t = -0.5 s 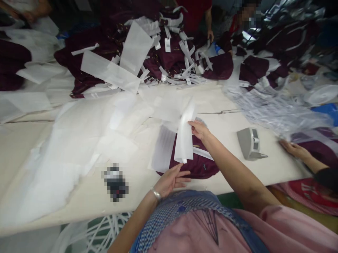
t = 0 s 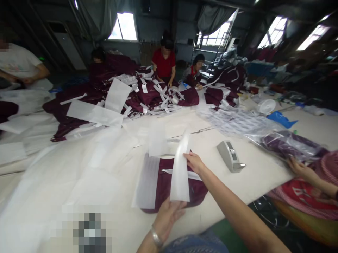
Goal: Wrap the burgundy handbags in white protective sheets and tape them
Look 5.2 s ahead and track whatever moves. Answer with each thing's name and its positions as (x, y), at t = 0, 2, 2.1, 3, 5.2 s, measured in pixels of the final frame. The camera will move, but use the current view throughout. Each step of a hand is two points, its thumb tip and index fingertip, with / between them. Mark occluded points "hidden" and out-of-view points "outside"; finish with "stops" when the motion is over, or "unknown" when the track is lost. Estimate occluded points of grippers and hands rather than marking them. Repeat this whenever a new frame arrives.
burgundy handbag: (168, 184) (170, 184) (172, 182) (177, 183) (167, 176)
white protective sheet: (180, 172) hidden hidden (178, 209) hidden
long white protective sheet: (148, 177) hidden hidden hidden (136, 149)
left hand: (179, 202)/(178, 196) (176, 203)/(182, 193) (176, 202)/(181, 193) (175, 211)/(182, 200) (178, 211)/(181, 203)

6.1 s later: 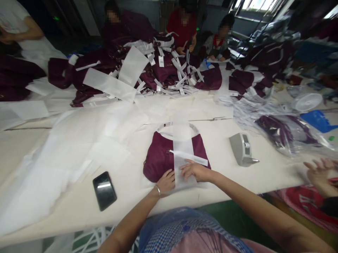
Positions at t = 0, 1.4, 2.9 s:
long white protective sheet: (183, 151) (187, 169) (185, 176)
right hand: (190, 176)/(185, 181) (200, 155)/(194, 152) (184, 162)/(179, 157)

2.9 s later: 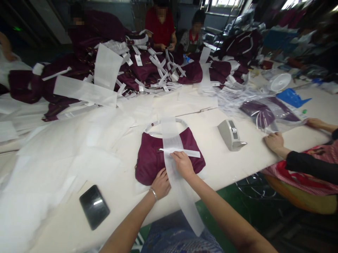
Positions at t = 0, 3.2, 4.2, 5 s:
burgundy handbag: (168, 156) (173, 148) stops
long white protective sheet: (177, 172) (176, 182) stops
left hand: (170, 184)/(176, 178) (201, 190)/(203, 194) (169, 152)/(169, 143) (169, 153)/(168, 143)
right hand: (175, 158)/(170, 154) (164, 167)/(162, 155) (175, 124)/(173, 119) (176, 123)/(173, 121)

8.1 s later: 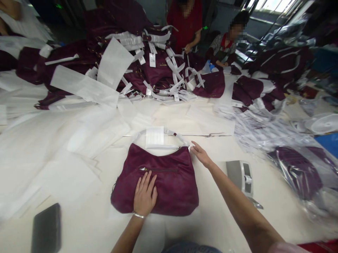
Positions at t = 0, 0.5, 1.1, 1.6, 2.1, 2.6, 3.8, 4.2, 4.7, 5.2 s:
long white protective sheet: (152, 226) (152, 226) (152, 226) (152, 226) (152, 226) (148, 250) outside (157, 250) (154, 140) (158, 139)
left hand: (154, 187)/(156, 175) (153, 187)/(157, 175) (154, 187)/(156, 175) (154, 187)/(156, 175) (155, 187)/(156, 175) (157, 192)/(163, 183) (149, 206)/(170, 205) (158, 211)/(170, 207) (158, 210)/(171, 207) (160, 214)/(171, 209)
right hand: (191, 147)/(191, 142) (178, 146)/(176, 143) (165, 148)/(162, 147) (160, 146)/(164, 144) (168, 152)/(167, 147) (164, 232)/(162, 228) (162, 232)/(159, 226) (174, 209)/(170, 202) (161, 148)/(161, 149) (163, 144)/(165, 146)

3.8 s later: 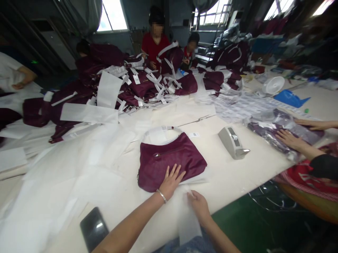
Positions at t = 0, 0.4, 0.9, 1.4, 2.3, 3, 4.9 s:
long white protective sheet: (186, 211) (188, 206) (157, 137) (160, 135) (170, 152) (168, 160) (172, 169)
left hand: (171, 180)/(186, 172) (179, 182)/(187, 175) (179, 181)/(187, 174) (181, 183)/(188, 176) (180, 184)/(188, 177) (178, 185)/(187, 178) (174, 175)/(175, 167)
right hand: (187, 192)/(184, 193) (188, 168)/(184, 167) (165, 139)/(165, 140) (165, 136)/(168, 137) (173, 153)/(166, 150) (180, 170)/(170, 165) (186, 191)/(179, 187)

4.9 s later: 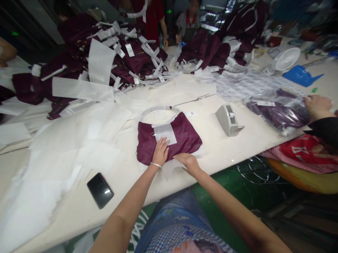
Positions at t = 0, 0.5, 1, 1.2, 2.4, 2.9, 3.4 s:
left hand: (168, 148)/(170, 141) (162, 145)/(163, 139) (161, 142)/(160, 138) (161, 142)/(158, 136) unknown
right hand: (178, 161)/(172, 158) (172, 147)/(173, 148) (173, 142)/(174, 143) (173, 141)/(175, 143) (237, 118)/(242, 120) (234, 120)/(236, 120) (249, 117)/(247, 119)

